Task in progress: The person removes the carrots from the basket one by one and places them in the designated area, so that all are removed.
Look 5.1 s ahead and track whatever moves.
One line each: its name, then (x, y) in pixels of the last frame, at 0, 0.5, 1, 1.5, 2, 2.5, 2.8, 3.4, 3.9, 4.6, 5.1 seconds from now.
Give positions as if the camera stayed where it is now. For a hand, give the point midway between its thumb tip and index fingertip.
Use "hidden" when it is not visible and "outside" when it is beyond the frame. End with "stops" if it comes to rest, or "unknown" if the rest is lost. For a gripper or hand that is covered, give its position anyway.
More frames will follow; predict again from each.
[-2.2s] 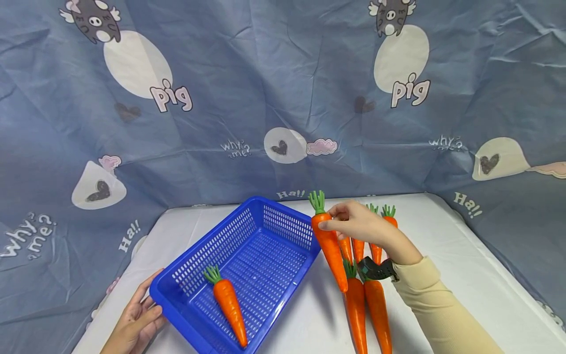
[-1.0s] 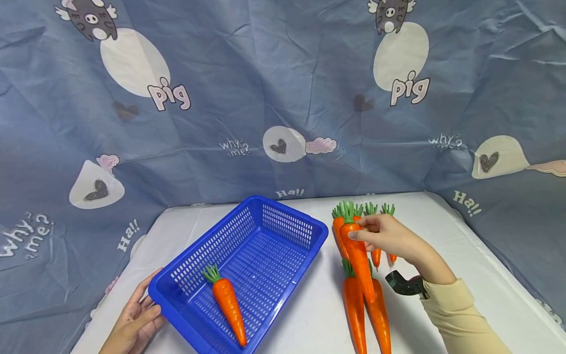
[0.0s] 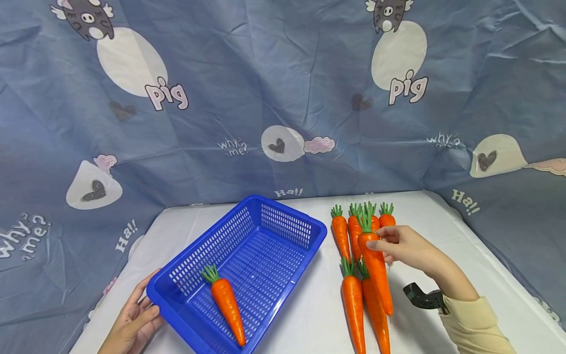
orange toy carrot: (376, 264) (389, 275) (400, 292) (404, 307) (401, 310) (398, 308) stops
right hand: (364, 242) (378, 251) (389, 268) (391, 286) (388, 290) (387, 287) (386, 287) (386, 287) (386, 289) (391, 282) (382, 255)

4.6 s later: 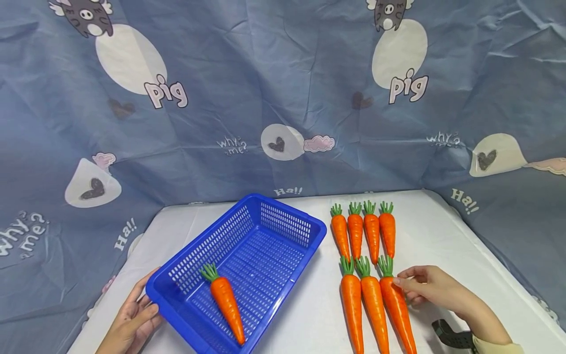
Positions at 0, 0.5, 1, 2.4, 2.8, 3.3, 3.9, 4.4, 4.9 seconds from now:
orange toy carrot: (225, 302) (225, 302) (225, 302) (225, 302) (225, 302) (226, 304) (228, 302) (230, 300) (235, 290)
right hand: (390, 281) (382, 254) (326, 234) (221, 261) (216, 276) (214, 286) (216, 289) (219, 287) (222, 279)

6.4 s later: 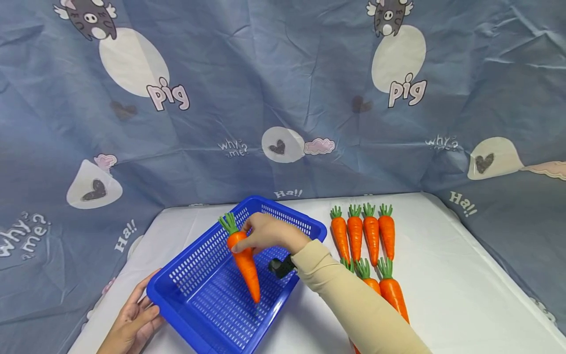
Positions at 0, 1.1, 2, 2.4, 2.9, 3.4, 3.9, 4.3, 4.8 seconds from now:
orange toy carrot: (243, 260) (283, 234) (317, 233) (335, 238) (355, 245) (373, 250) (393, 260) (402, 270) (414, 284)
right hand: (233, 247) (272, 217) (307, 213) (325, 218) (346, 224) (366, 231) (384, 241) (392, 249) (405, 263)

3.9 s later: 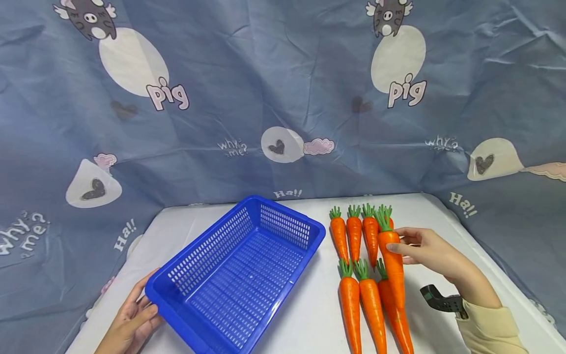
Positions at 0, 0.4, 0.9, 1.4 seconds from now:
orange toy carrot: (392, 261) (400, 270) (413, 285) hidden
right hand: (383, 242) (391, 250) (404, 264) unknown

